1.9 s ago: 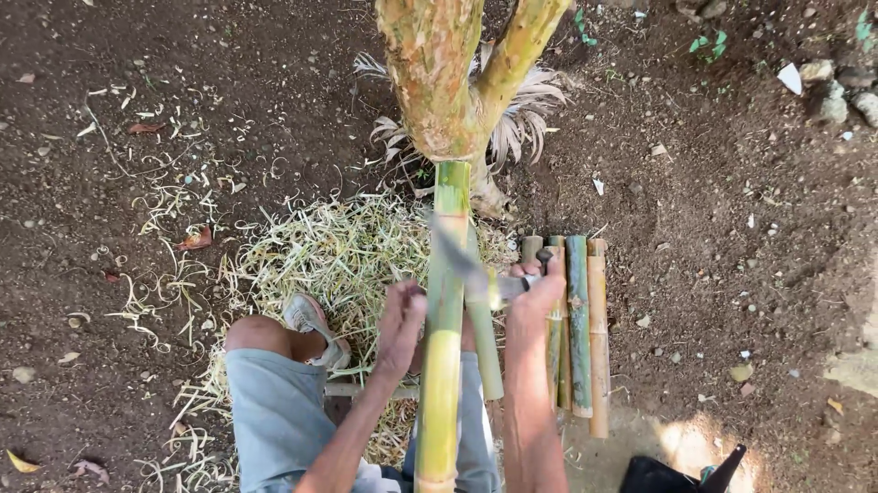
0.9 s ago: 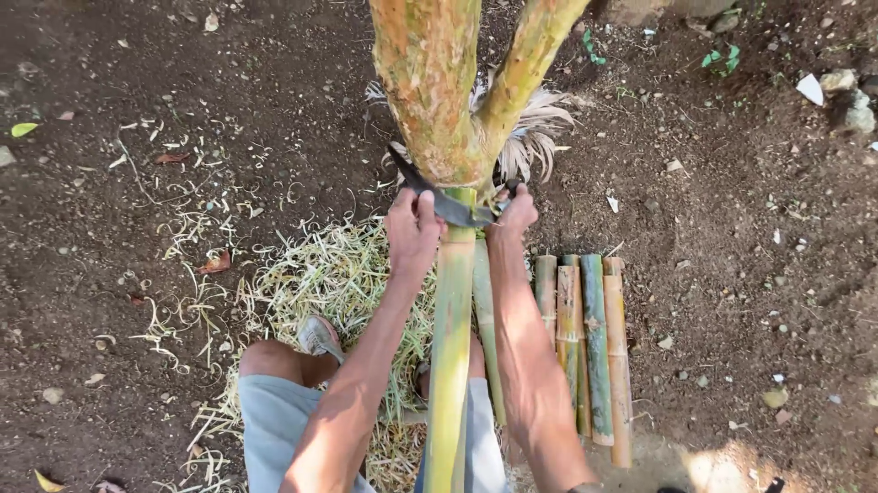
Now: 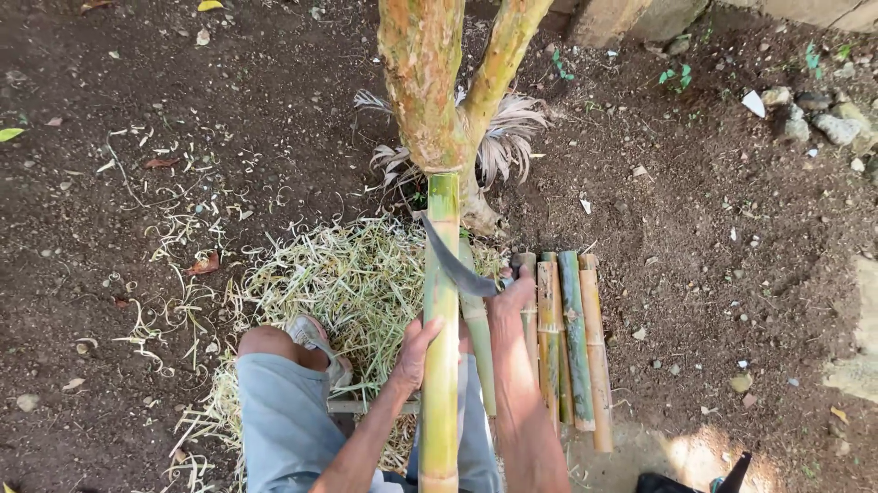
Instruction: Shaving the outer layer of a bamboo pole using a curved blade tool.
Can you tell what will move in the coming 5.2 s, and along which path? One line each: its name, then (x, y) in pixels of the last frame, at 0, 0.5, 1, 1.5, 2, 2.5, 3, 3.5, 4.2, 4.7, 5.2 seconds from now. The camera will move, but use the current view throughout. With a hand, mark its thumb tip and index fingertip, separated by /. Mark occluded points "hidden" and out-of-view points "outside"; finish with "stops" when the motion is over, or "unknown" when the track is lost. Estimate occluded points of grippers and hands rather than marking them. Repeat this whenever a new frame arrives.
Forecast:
curved sickle blade: (464, 278) (511, 265) (492, 279) (456, 237) (451, 223) (451, 205) (452, 202) (445, 237) (457, 243) (460, 241) (456, 218)
left hand: (440, 319)/(450, 314) (450, 322)/(451, 315) (470, 322)/(432, 310) (403, 216)/(405, 223) (387, 176)/(389, 188) (391, 156)/(396, 168) (387, 158)/(392, 173) (449, 285)/(435, 275) (400, 228)/(412, 239) (402, 222)/(413, 231) (397, 199)/(408, 210)
right hand: (525, 264)/(518, 260) (545, 280)/(543, 276) (546, 288)/(543, 287) (533, 213)/(526, 218) (525, 191)/(514, 199) (519, 175)/(511, 183) (518, 162)/(508, 170) (519, 181)/(512, 188) (527, 179)/(527, 182) (533, 186)/(534, 189) (526, 156)/(527, 161)

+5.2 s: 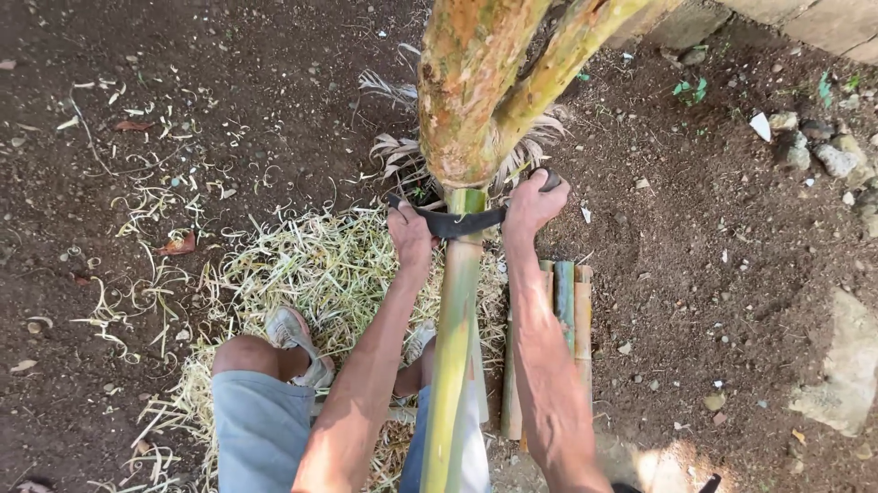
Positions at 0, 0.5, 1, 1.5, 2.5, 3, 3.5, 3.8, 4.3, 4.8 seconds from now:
curved sickle blade: (464, 225) (465, 214) (465, 204) (463, 222) (464, 209) (459, 204) (455, 241) (454, 206) (445, 230) (440, 247)
left hand: (403, 198)/(413, 211) (406, 184)/(414, 198) (402, 179)/(411, 196) (403, 186)/(410, 197) (409, 172)/(411, 187) (407, 167)/(411, 180) (407, 194)/(409, 205) (412, 168)/(410, 180) (435, 262)/(430, 253) (464, 309)/(438, 283)
right hand: (544, 167)/(544, 172) (538, 179)/(538, 183) (538, 163)/(534, 168) (534, 185)/(532, 188) (528, 183)/(526, 187) (527, 171)/(522, 176) (520, 216)/(511, 219) (518, 178)/(508, 178) (527, 206)/(520, 213) (527, 209)/(521, 216)

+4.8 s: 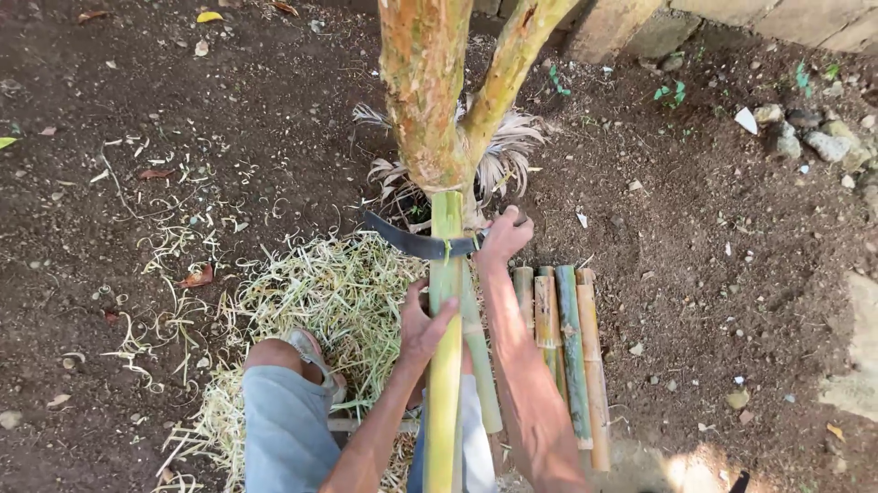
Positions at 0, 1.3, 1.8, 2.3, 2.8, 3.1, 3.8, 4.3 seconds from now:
curved sickle blade: (435, 248) (447, 233) (443, 205) (445, 241) (444, 211) (447, 229) (443, 208) (445, 228)
left hand: (456, 301)/(432, 280) (385, 200)/(393, 212) (389, 178)/(394, 192) (387, 203)/(393, 213) (387, 177)/(393, 190) (391, 190)/(395, 201) (384, 178)/(387, 190) (395, 184)/(395, 192)
right hand: (514, 205)/(509, 213) (516, 196)/(512, 201) (509, 166)/(507, 173) (513, 207)/(509, 213) (511, 171)/(507, 177) (516, 201)/(510, 206) (502, 169)/(499, 175) (510, 205)/(501, 212)

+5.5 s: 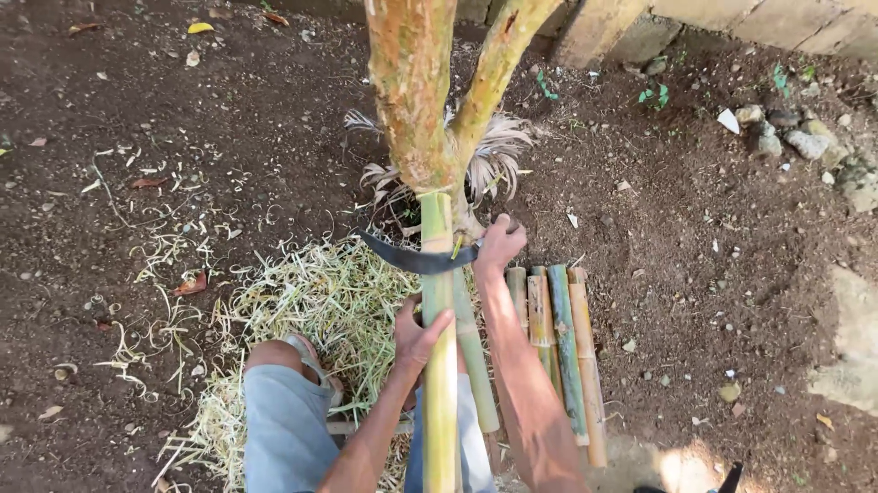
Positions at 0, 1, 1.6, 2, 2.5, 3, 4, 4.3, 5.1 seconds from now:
curved sickle blade: (431, 263) (448, 270) (445, 242) (439, 237) (438, 225) (437, 255) (433, 244) (434, 243) (435, 209)
left hand: (450, 313)/(433, 295) (422, 225)/(438, 197) (385, 210)/(369, 208) (373, 211)/(385, 222) (373, 199)/(381, 207) (371, 218)/(377, 231) (370, 205)/(376, 216) (369, 198)/(375, 211) (375, 180)/(379, 191)
right hand: (505, 215)/(501, 221) (514, 204)/(508, 209) (524, 196)/(519, 200) (505, 186)/(502, 192) (502, 173)/(497, 180) (502, 222)/(500, 227) (494, 215)/(490, 221) (499, 209)/(492, 216) (505, 168)/(499, 175)

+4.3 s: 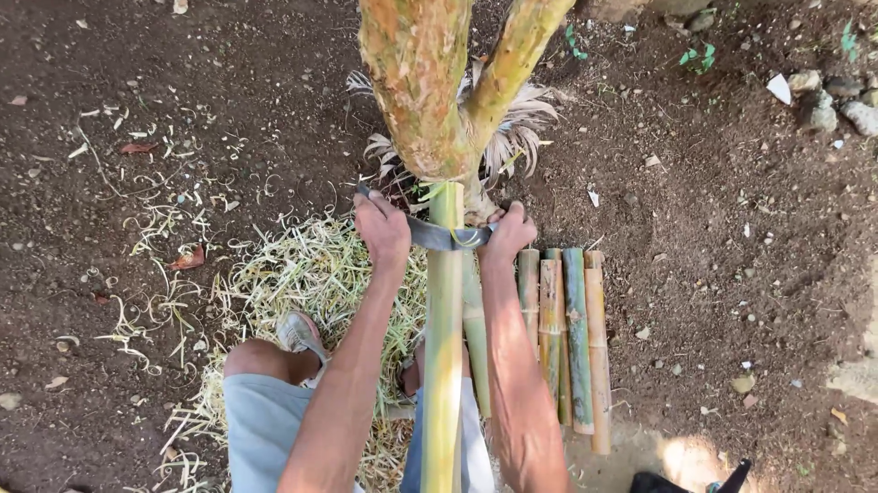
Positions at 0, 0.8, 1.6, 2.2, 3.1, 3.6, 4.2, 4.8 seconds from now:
curved sickle blade: (444, 238) (447, 199) (436, 253) (444, 259) (447, 206) (443, 202) (443, 249) (444, 211)
left hand: (375, 190)/(382, 203) (382, 167)/(387, 179) (471, 351)/(456, 320) (385, 243)/(396, 260) (383, 181)/(393, 195) (377, 178)/(388, 190) (379, 224)/(391, 232) (379, 180)/(389, 191)
right hand: (516, 200)/(507, 208) (524, 155)/(518, 163) (512, 214)/(506, 223) (523, 202)/(522, 210) (523, 153)/(524, 165) (519, 146)/(518, 157) (518, 197)/(516, 203) (520, 154)/(517, 163)

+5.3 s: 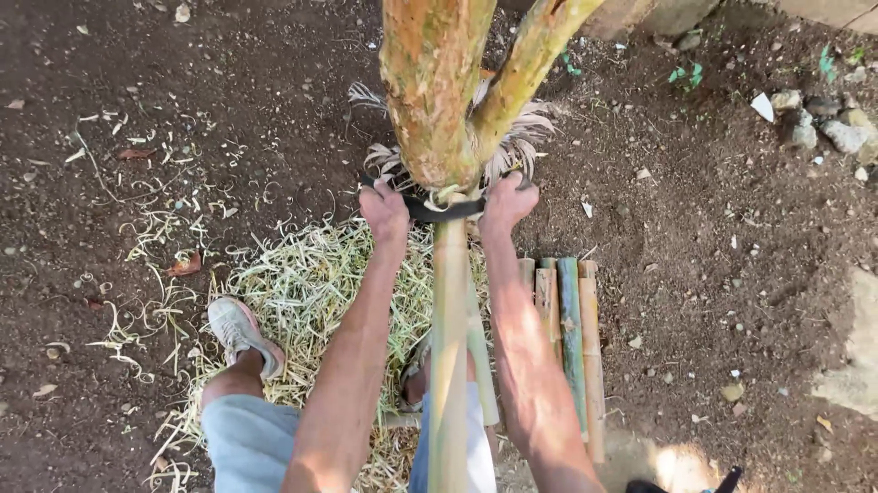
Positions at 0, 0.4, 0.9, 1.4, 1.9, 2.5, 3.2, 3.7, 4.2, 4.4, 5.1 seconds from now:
curved sickle blade: (443, 211) (444, 242) (443, 204) (441, 244) (443, 215) (440, 234) (442, 222) (440, 206) (429, 278) (426, 304) (468, 314)
long green bamboo pole: (449, 356) (449, 356) (449, 356) (449, 356) (449, 356) (449, 356) (449, 356) (449, 356) (449, 356) (441, 375) (439, 380)
left hand: (379, 177)/(389, 193) (380, 206)/(391, 220) (379, 173)/(390, 187) (380, 202)/(386, 216) (382, 176)/(388, 188) (380, 192)/(387, 204) (384, 181)/(386, 190) (378, 172)/(385, 184) (384, 291)/(397, 304) (456, 404)/(429, 374) (459, 409)/(420, 375)
right hand: (517, 170)/(512, 178) (519, 198)/(513, 207) (515, 164)/(508, 172) (510, 211)/(505, 218) (515, 181)/(507, 190) (508, 206)/(503, 212) (509, 191)/(499, 199) (509, 167)/(501, 173) (502, 221)/(501, 227) (501, 244)/(498, 251) (563, 273)/(561, 270)

